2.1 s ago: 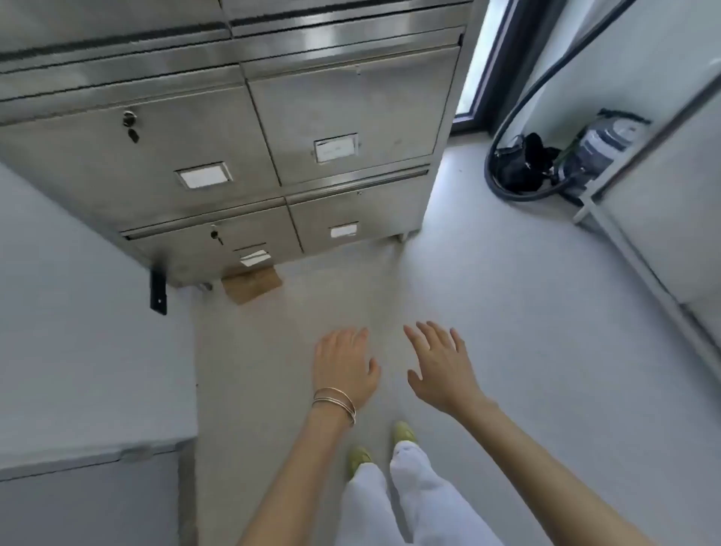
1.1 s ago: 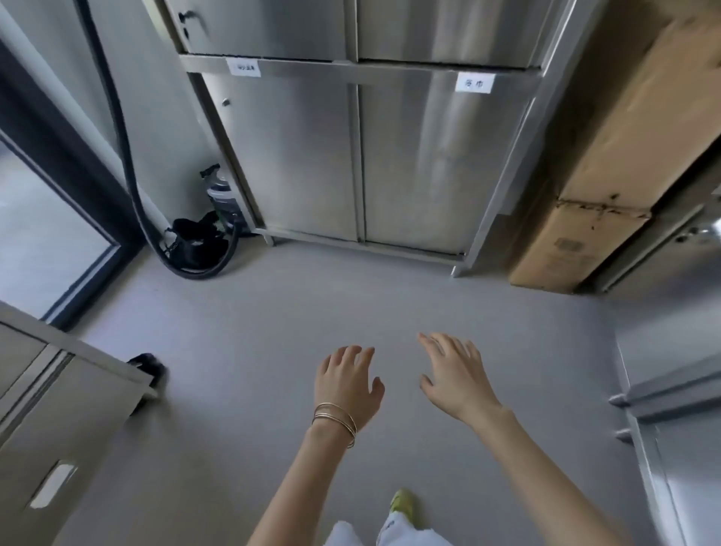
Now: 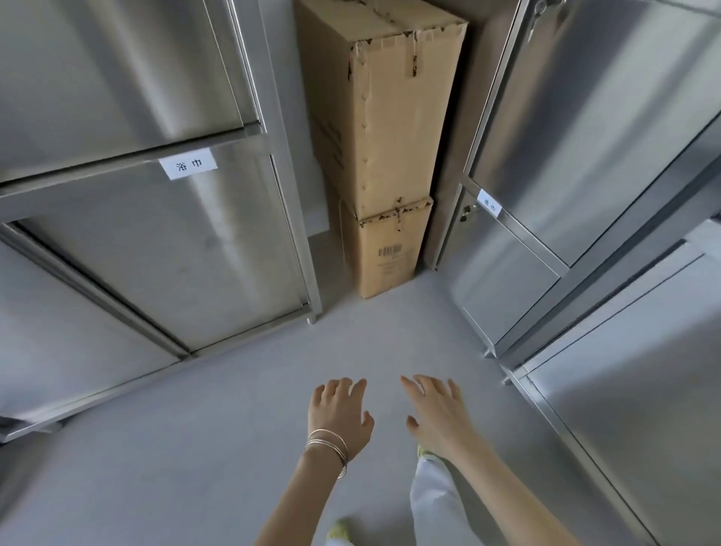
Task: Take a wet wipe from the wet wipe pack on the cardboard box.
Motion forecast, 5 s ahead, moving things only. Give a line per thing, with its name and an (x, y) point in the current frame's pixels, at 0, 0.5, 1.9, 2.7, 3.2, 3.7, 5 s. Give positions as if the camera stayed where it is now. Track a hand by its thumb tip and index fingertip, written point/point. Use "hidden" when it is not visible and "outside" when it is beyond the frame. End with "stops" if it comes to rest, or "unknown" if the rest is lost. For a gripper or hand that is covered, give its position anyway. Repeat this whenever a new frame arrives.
light blue wet wipe pack: outside outside outside outside outside outside (395, 29)
left hand: (368, 405)/(364, 371) (430, 264)/(422, 249) outside outside outside (373, 16)/(362, 6) (393, 26)/(372, 2)
right hand: (408, 411)/(403, 369) (467, 262)/(457, 241) outside outside outside (380, 4)/(375, 6) (396, 29)/(389, 17)

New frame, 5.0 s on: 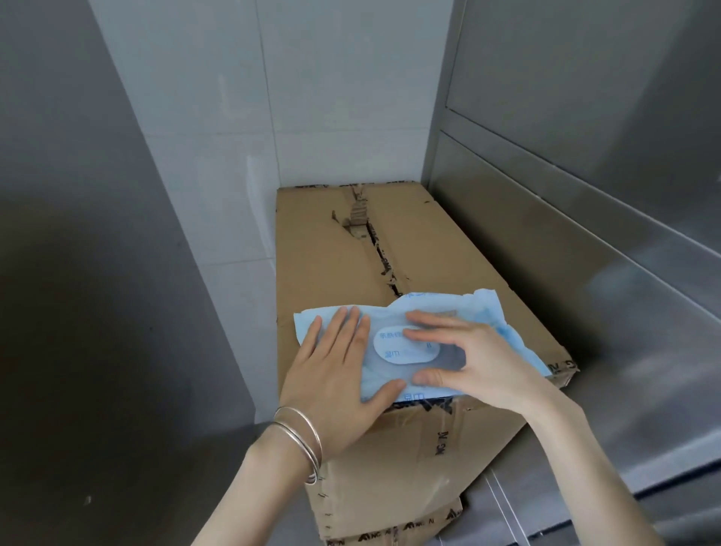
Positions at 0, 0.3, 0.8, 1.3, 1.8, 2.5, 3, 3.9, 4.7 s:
light blue wet wipe pack: (410, 348) (407, 346) (413, 349) (411, 346) (407, 349) (415, 355) (417, 343) (426, 341) (389, 262)
white wet wipe: hidden hidden hidden hidden hidden (410, 327) (505, 299) (510, 293) (456, 282)
left hand: (400, 372)/(367, 300) (399, 380)/(362, 295) (397, 365)/(405, 313) (410, 361)/(381, 288) (394, 358)/(370, 343) (404, 367)/(368, 338) (401, 358)/(407, 306) (426, 363)/(431, 330) (381, 281)/(390, 256)
right hand: (408, 376)/(399, 329) (419, 346)/(398, 326) (444, 298)/(454, 289) (424, 341)/(436, 341) (411, 339)/(410, 340) (422, 304)/(421, 311) (510, 270)/(514, 272) (525, 290)/(516, 270) (468, 276)/(460, 262)

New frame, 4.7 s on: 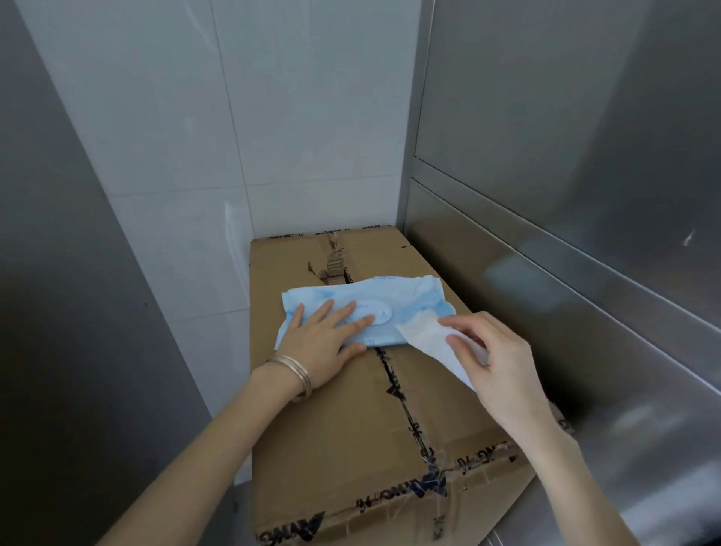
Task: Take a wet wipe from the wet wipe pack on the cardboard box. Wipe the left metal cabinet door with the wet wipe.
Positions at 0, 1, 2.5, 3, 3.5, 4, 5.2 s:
light blue wet wipe pack: (370, 312) (350, 274) (350, 274) hidden hidden hidden hidden
white wet wipe: (439, 343) (455, 511) hidden hidden hidden hidden hidden
left hand: (362, 340)/(370, 311) (378, 489)/(389, 475) unknown
right hand: (451, 336)/(441, 322) (462, 483)/(464, 485) unknown

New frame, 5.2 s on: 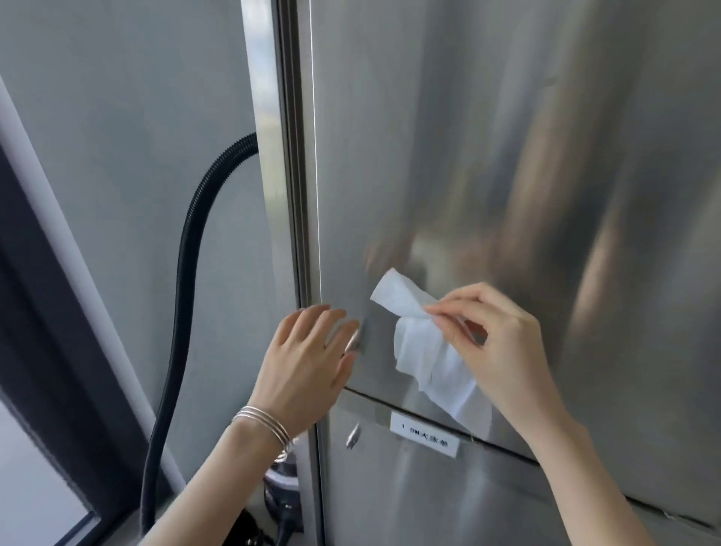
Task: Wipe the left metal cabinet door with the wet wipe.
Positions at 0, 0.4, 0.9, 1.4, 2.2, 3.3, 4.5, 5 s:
white wet wipe: (428, 348) (328, 205) (293, 7) outside outside outside outside outside
left hand: (347, 350)/(347, 328) (277, 217)/(283, 189) (274, 90)/(263, 30) (284, 12)/outside (283, 10)/outside (288, 32)/outside stops
right hand: (437, 316)/(427, 311) (347, 203)/(332, 164) outside outside outside outside outside outside

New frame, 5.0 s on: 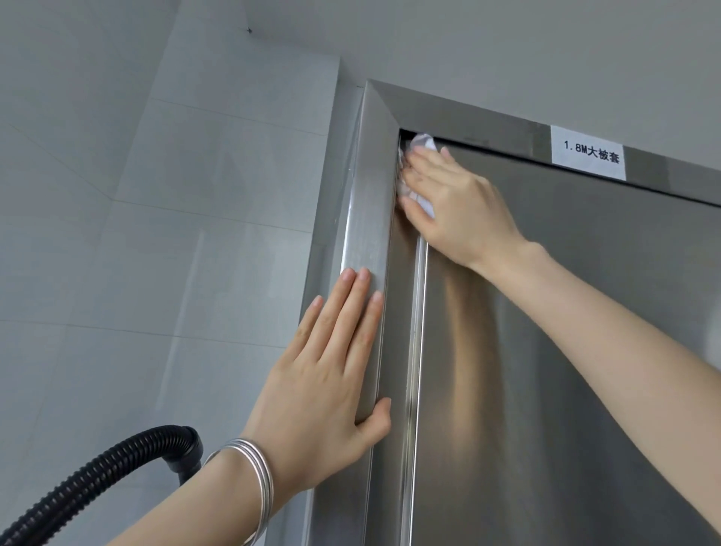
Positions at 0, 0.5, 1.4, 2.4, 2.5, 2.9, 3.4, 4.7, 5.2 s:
white wet wipe: (418, 175) (412, 193) (398, 389) outside outside outside outside outside outside
left hand: (382, 392)/(369, 295) (385, 397)/(372, 295) outside/(342, 480) outside/(393, 463) outside/(388, 513) outside outside outside outside
right hand: (411, 190)/(408, 171) (413, 219)/(405, 215) (393, 422)/(385, 408) outside outside outside outside outside outside

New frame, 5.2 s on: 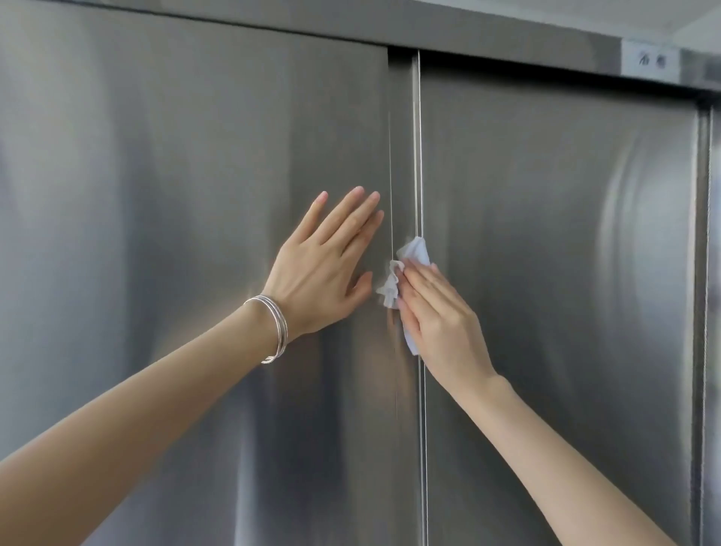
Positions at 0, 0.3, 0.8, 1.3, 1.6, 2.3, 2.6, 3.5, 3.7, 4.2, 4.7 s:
white wet wipe: (403, 283) (406, 205) (409, 190) (407, 78) (407, 99) (411, 223) (412, 265) (408, 328) (412, 411) (414, 432) (413, 495)
left hand: (365, 269)/(370, 212) (363, 254)/(374, 205) (360, 249)/(372, 201) (351, 218)/(344, 155) (349, 219)/(342, 157) (352, 401)/(356, 335) (356, 399)/(352, 337) (355, 401)/(357, 342) (356, 436)/(367, 377) (356, 446)/(365, 389) (362, 533)/(382, 467)
right hand: (407, 294)/(404, 271) (404, 231)/(399, 214) (400, 230)/(400, 199) (391, 110)/(394, 84) (386, 143)/(397, 99) (381, 274)/(406, 227) (380, 309)/(405, 265) (407, 356)/(402, 321) (425, 414)/(409, 393) (386, 489)/(403, 430) outside/(404, 496)

